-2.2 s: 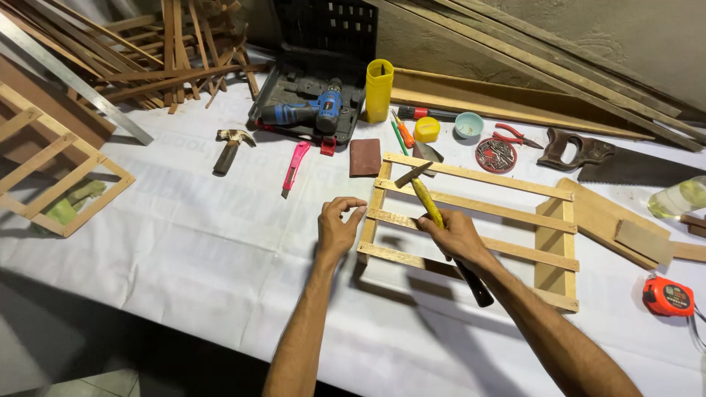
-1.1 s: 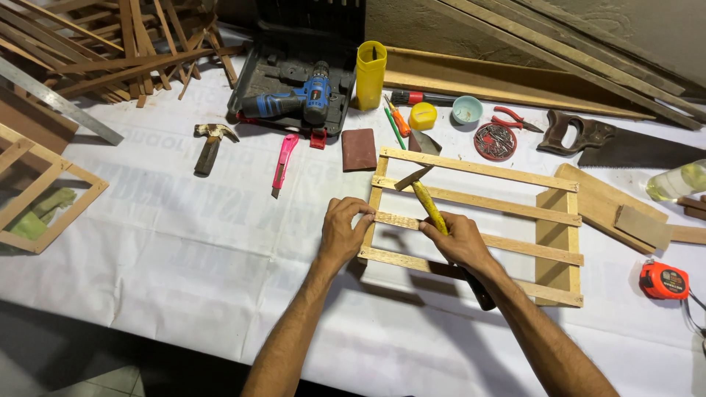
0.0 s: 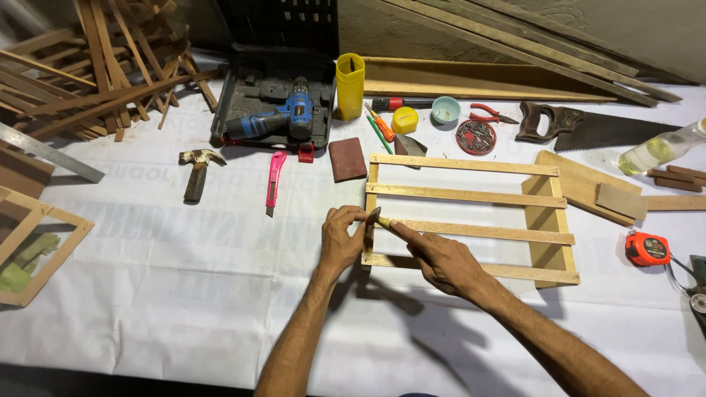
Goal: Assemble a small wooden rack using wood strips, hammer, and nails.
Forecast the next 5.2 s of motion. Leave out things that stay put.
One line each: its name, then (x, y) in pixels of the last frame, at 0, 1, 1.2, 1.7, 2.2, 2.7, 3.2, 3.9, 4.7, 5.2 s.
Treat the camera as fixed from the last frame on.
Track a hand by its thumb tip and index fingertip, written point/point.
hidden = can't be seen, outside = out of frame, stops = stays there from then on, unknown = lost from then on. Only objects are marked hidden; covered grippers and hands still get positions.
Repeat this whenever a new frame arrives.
hammer with yellow and black handle: (425, 246) (426, 249) (430, 245) (431, 245) (526, 250) (579, 265) (572, 285) stops
light wooden strip with printed marks: (471, 230) (474, 231) (474, 231) (465, 233) (465, 233) (465, 233) (474, 236) (467, 237) (460, 237) (451, 243)
left hand: (365, 223)/(367, 219) (369, 228)/(368, 217) (371, 229)/(367, 219) (369, 229)/(367, 220) (490, 197)/(481, 193) (559, 237)/(552, 232) (561, 255)/(550, 237) (551, 259)/(538, 244) (549, 261)/(537, 245) (557, 221)/(542, 212)
right hand: (413, 250)/(396, 222) (423, 253)/(401, 222) (421, 245)/(407, 214) (423, 242)/(415, 207) (537, 228)/(539, 216) (603, 248)/(614, 246) (578, 242)/(567, 243) (575, 250)/(570, 248) (575, 250)/(571, 250) (583, 224)/(577, 220)

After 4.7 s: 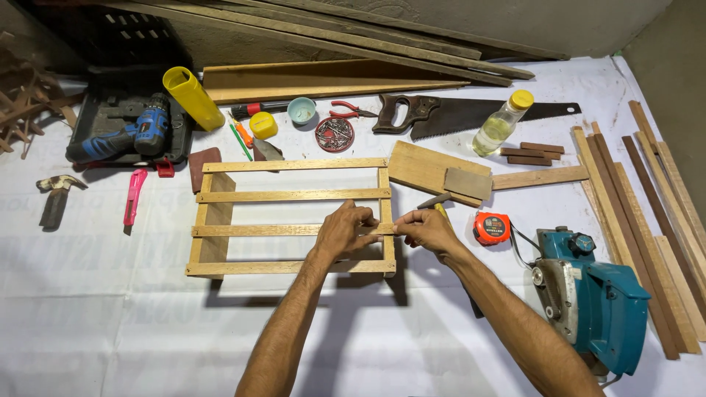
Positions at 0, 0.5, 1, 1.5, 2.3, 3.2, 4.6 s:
small metal nail: hidden hidden hidden hidden hidden (338, 118) (370, 97)
left hand: (380, 242)/(369, 227) (358, 205)/(346, 197) (310, 137)/(303, 132) (308, 139)/(305, 133) (304, 140)/(303, 138) (307, 137)/(307, 135) (368, 102)/(362, 91)
right hand: (395, 229)/(397, 229) (399, 203)/(402, 199) (351, 136)/(353, 134) (336, 137)/(336, 132) (337, 134)/(338, 130) (339, 118)/(340, 123) (376, 92)/(382, 114)

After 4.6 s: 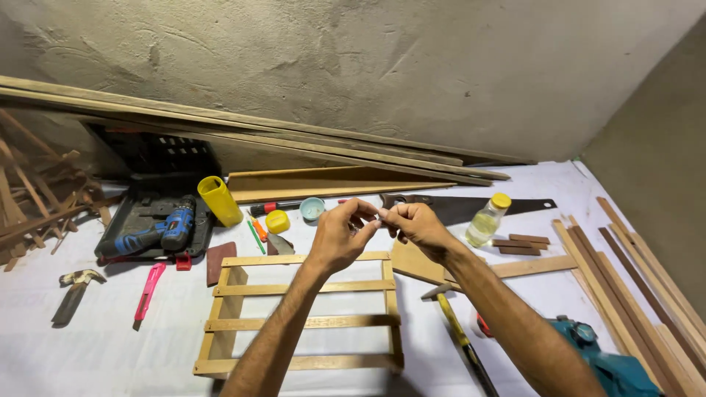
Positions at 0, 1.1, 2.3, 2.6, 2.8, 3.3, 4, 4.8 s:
hammer with yellow and black handle: (463, 342) (463, 342) (469, 338) (464, 342) (460, 347) (453, 359) (463, 344) (470, 348)
small metal nail: (378, 216) (437, 290) (391, 329) (392, 331) stops
left hand: (377, 222)/(372, 213) (438, 288)/(438, 286) (386, 327)/(387, 324) (390, 329)/(390, 327) (392, 331)/(390, 329) (392, 334)/(389, 329) (382, 339)/(380, 326) (375, 336)/(371, 338)
right hand: (382, 212)/(388, 228) (471, 342)/(481, 341) (460, 345)/(466, 355) (453, 352)/(461, 362) (447, 353)/(457, 362) (437, 363)/(442, 362) (449, 351)/(459, 360) (460, 346)/(454, 351)

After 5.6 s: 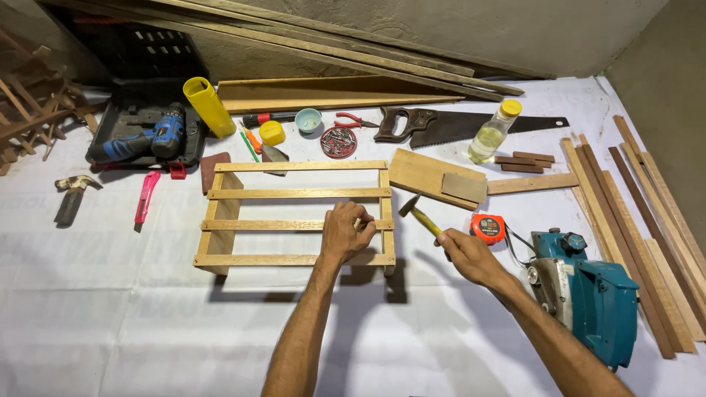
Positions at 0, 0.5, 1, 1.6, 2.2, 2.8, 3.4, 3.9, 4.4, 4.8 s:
hammer with yellow and black handle: (450, 243) (443, 250) (464, 253) stops
left hand: (371, 224)/(366, 226) (368, 223)/(363, 225) (370, 224)/(364, 225) (330, 222)/(331, 220) (235, 221)/(233, 216) (209, 224)/(209, 212) (210, 228)/(210, 216) (210, 227)/(209, 216) (312, 240)/(306, 210) (328, 230)/(329, 225)
right hand: (440, 240)/(437, 251) (424, 244)/(435, 255) (445, 244)/(453, 239) (362, 227)/(365, 214) (268, 223)/(277, 216) (221, 222)/(228, 214) (224, 224)/(233, 216) (238, 209)/(245, 209) (335, 207)/(339, 205) (413, 208)/(416, 204)

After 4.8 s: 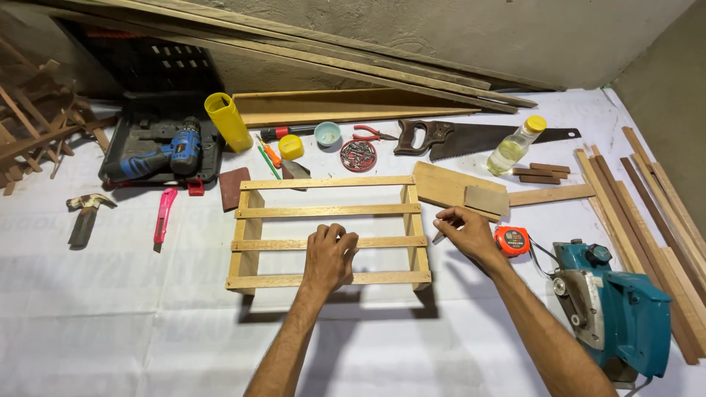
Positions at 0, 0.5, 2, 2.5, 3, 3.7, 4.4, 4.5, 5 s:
orange tape measure: (512, 240) (512, 240) (504, 232) (501, 236) (480, 280) (424, 283) (324, 290) (307, 266) (222, 175)
left hand: (354, 249)/(354, 244) (354, 251)/(349, 243) (493, 245)/(487, 217) (492, 221)/(481, 223) (405, 212)/(402, 211) (409, 212)/(399, 209) (271, 221)/(256, 208) (235, 228)/(228, 217) (209, 234)/(208, 235)
right hand: (437, 224)/(439, 219) (413, 234)/(413, 219) (498, 248)/(511, 218) (487, 247)/(494, 218) (468, 267)/(461, 271) (427, 251)/(409, 279) (310, 259)/(309, 277) (284, 254)/(297, 268) (245, 194)/(223, 169)

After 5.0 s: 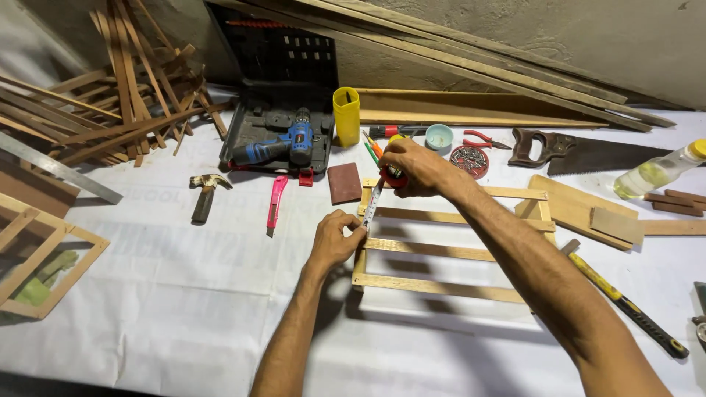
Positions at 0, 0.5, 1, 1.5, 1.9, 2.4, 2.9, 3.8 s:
orange tape measure: (394, 172) (381, 185) (387, 187) (457, 202) (636, 245) outside (681, 269) (690, 285)
left hand: (363, 229)/(359, 230) (364, 238)/(359, 242) (368, 237)/(364, 242) (381, 204)/(377, 203) (522, 209)/(517, 200) (668, 281)/(665, 265) (642, 297)/(630, 272) (559, 262)/(558, 239)
right hand: (402, 193)/(384, 166) (381, 204)/(373, 175) (384, 207)/(377, 176) (441, 222)/(442, 189) (606, 252)/(628, 219) (701, 300)/outside (650, 271)/(679, 255) (577, 258)/(589, 233)

